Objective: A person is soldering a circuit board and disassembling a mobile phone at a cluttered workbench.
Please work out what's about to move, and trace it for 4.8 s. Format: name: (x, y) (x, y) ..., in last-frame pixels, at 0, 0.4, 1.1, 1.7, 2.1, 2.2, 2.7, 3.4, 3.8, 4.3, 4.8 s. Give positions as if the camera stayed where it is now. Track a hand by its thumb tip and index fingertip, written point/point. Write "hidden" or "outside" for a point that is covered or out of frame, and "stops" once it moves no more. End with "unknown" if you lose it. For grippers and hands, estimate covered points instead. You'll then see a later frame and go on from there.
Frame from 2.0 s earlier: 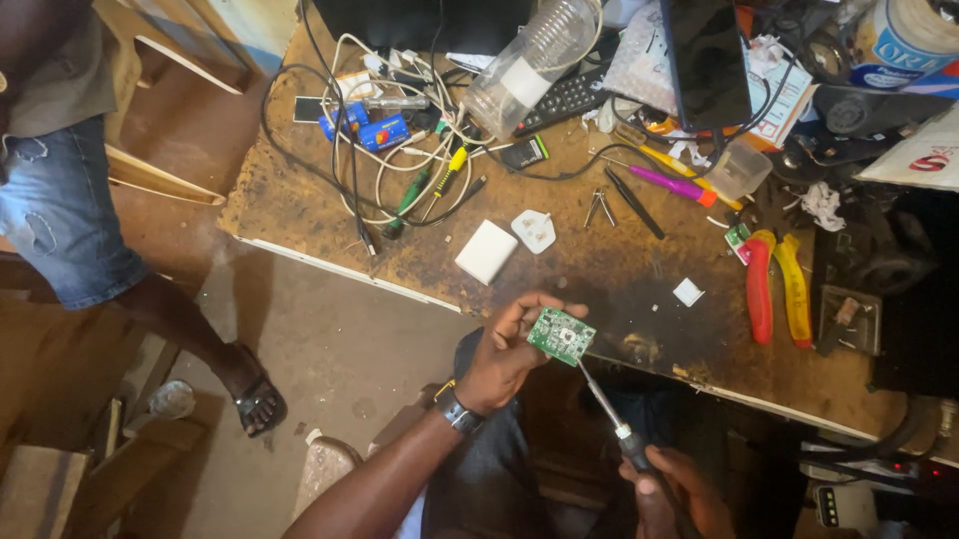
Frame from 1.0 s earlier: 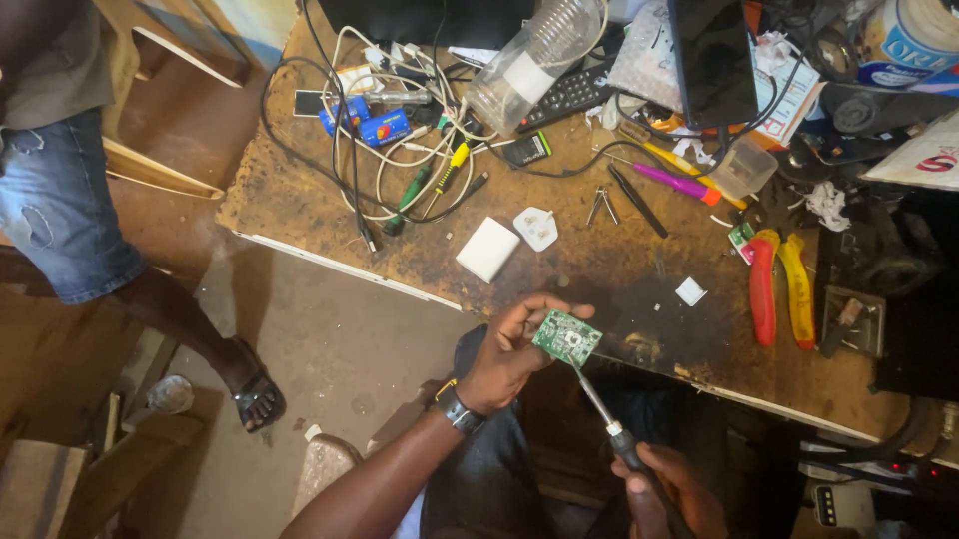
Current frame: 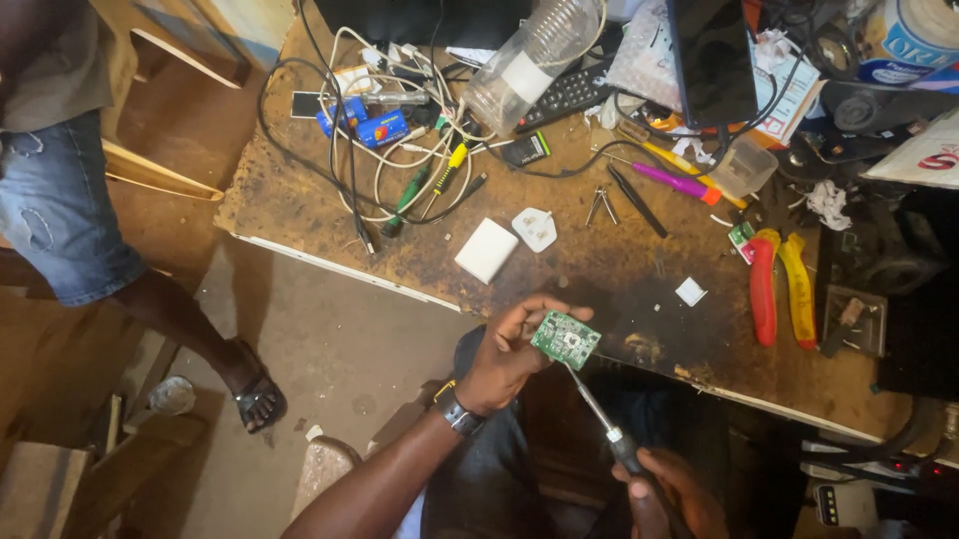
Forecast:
black-handled soldering iron: (616, 437) (617, 434) (621, 437) (621, 439) (622, 436) (621, 436) (620, 434) (626, 439) (704, 413) (709, 382) (704, 382)
right hand: (638, 484)/(639, 456) (646, 479)/(646, 453) (647, 483)/(645, 462) (639, 501)/(645, 464) (636, 490)/(646, 460) (631, 485)/(642, 458) (632, 488)/(644, 454) (645, 495)/(653, 462) (729, 431)/(706, 434) (718, 399)/(728, 384) (709, 395)/(721, 382)

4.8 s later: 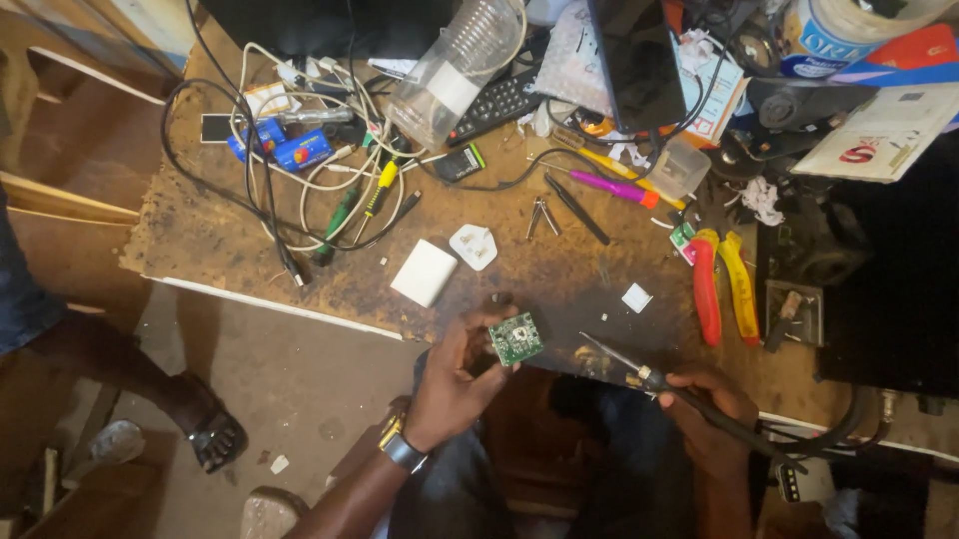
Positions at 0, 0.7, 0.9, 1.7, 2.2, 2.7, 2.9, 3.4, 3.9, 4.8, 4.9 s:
small green circuit board: (515, 338) (513, 339) (514, 340) (515, 341) (515, 340) (517, 340) (515, 340) (517, 340) (507, 340) (532, 335) (539, 334)
black-handled soldering iron: (658, 382) (655, 380) (653, 381) (652, 380) (654, 379) (655, 377) (655, 378) (658, 377) (661, 381) (701, 413) (696, 398)
left hand: (515, 364)/(506, 318) (515, 365)/(497, 326) (515, 366)/(499, 325) (517, 366)/(499, 327) (517, 365)/(501, 328) (517, 366)/(501, 327) (518, 366)/(502, 329) (517, 365)/(501, 329) (510, 369)/(492, 331) (512, 357)/(515, 321) (523, 355)/(525, 318)
right hand: (664, 394)/(674, 380) (660, 395)/(668, 381) (657, 395)/(667, 381) (657, 396)/(668, 381) (662, 393)/(670, 378) (666, 385)/(672, 376) (665, 384)/(672, 374) (669, 382)/(675, 373) (652, 380)/(660, 373) (707, 455)/(725, 428) (731, 459)/(725, 416)

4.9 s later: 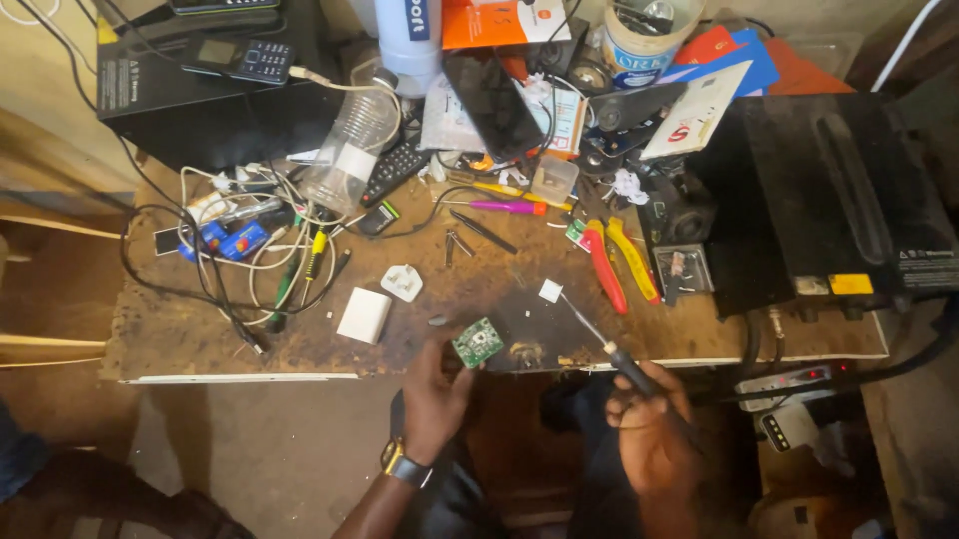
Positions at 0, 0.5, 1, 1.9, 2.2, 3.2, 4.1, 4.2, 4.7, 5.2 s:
small green circuit board: (478, 343) (477, 326) (481, 335) (469, 325) (471, 325) (470, 325) (470, 306) stops
black-handled soldering iron: (622, 361) (633, 364) (652, 363) (586, 385) (586, 389) (584, 391) (579, 390) (586, 395) (619, 403) (645, 417)
left hand: (469, 365)/(461, 332) (469, 353)/(459, 316) (478, 356)/(463, 319) (466, 347)/(454, 315) (468, 349)/(453, 317) (468, 350)/(451, 310) (600, 458)/(613, 424) (625, 452)/(625, 416) (676, 437)/(676, 408) (674, 437)/(677, 410)
right hand: (661, 403)/(650, 369) (690, 387)/(671, 369) (700, 392)/(685, 371) (617, 434)/(627, 403) (623, 434)/(627, 403) (633, 426)/(620, 399) (612, 429)/(618, 406) (620, 433)/(622, 407) (646, 439)/(647, 421) (661, 388)/(671, 374)

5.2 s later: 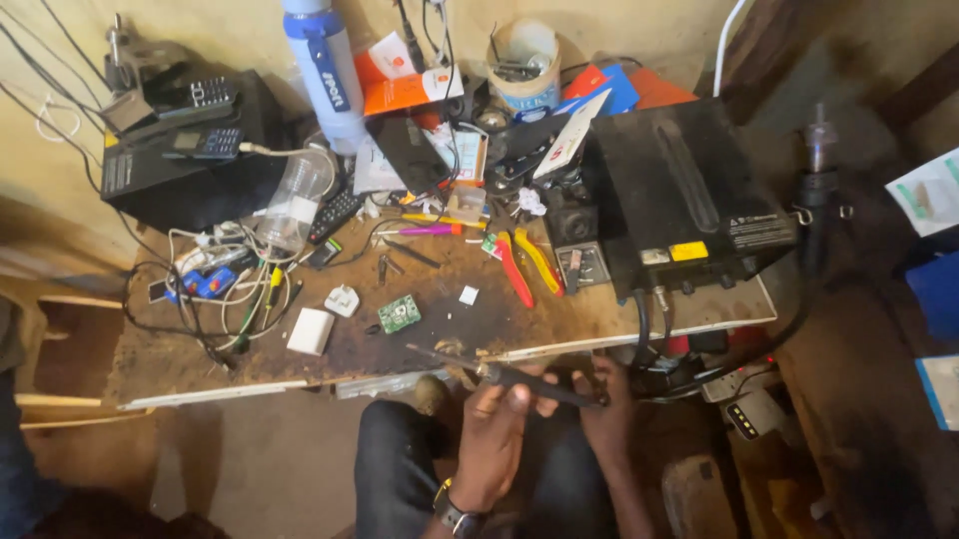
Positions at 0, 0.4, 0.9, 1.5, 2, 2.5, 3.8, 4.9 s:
black-handled soldering iron: (506, 376) (530, 393) (595, 392) (645, 387) (640, 383) (622, 388) (566, 355) (605, 355)
left hand: (524, 387)/(539, 370) (552, 406)/(564, 402) (618, 409)/(622, 404) (673, 404)/(675, 403) (667, 402)/(666, 406) (648, 404)/(647, 406) (586, 364)/(591, 368) (479, 404)/(481, 396)
right hand: (580, 374)/(592, 362) (628, 445)/(626, 423) (680, 311)/(678, 301) (657, 319)/(658, 295) (656, 320)/(648, 300) (709, 315)/(698, 310) (614, 405)/(606, 415) (641, 379)/(626, 349)

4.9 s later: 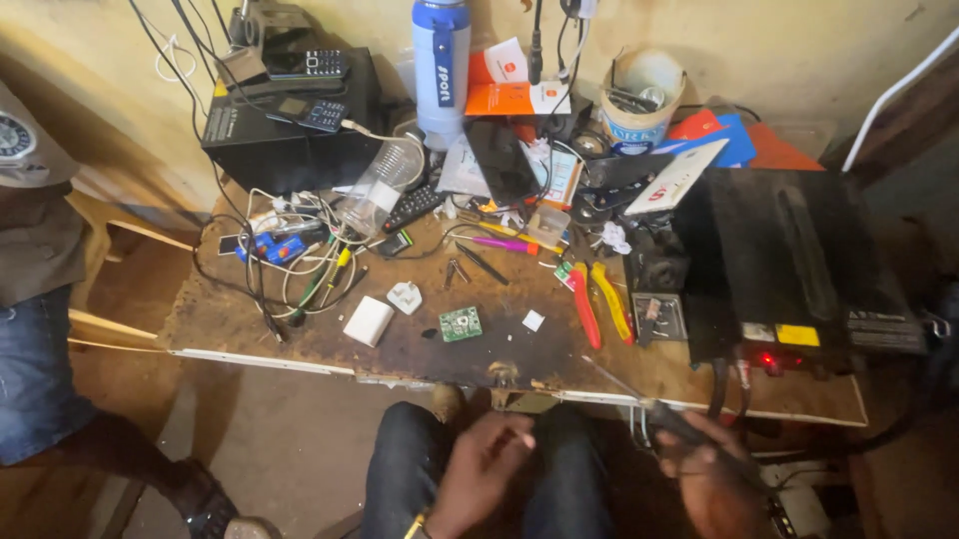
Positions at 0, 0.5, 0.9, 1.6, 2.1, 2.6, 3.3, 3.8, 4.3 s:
small green circuit board: (460, 323) (468, 326) (465, 330) (592, 432) (630, 481) (638, 491) (585, 454) (498, 419) (449, 359)
black-handled soldering iron: (667, 418) (702, 463) (722, 463) (712, 482) (787, 491) outside outside hidden hidden
left hand: (530, 439)/(532, 431) (465, 342)/(459, 314) (465, 341)/(454, 311) (567, 424)/(603, 428) (605, 478)/(635, 476) (624, 488)/(643, 484) (582, 485)/(583, 442) (498, 445)/(489, 405) (453, 379)/(440, 342)
right hand: (704, 455)/(691, 417) (746, 503)/(736, 468) (754, 469)/(755, 497) (753, 526)/(748, 492) (827, 534)/(810, 495) outside outside outside/(955, 436) (560, 474)/(558, 453)

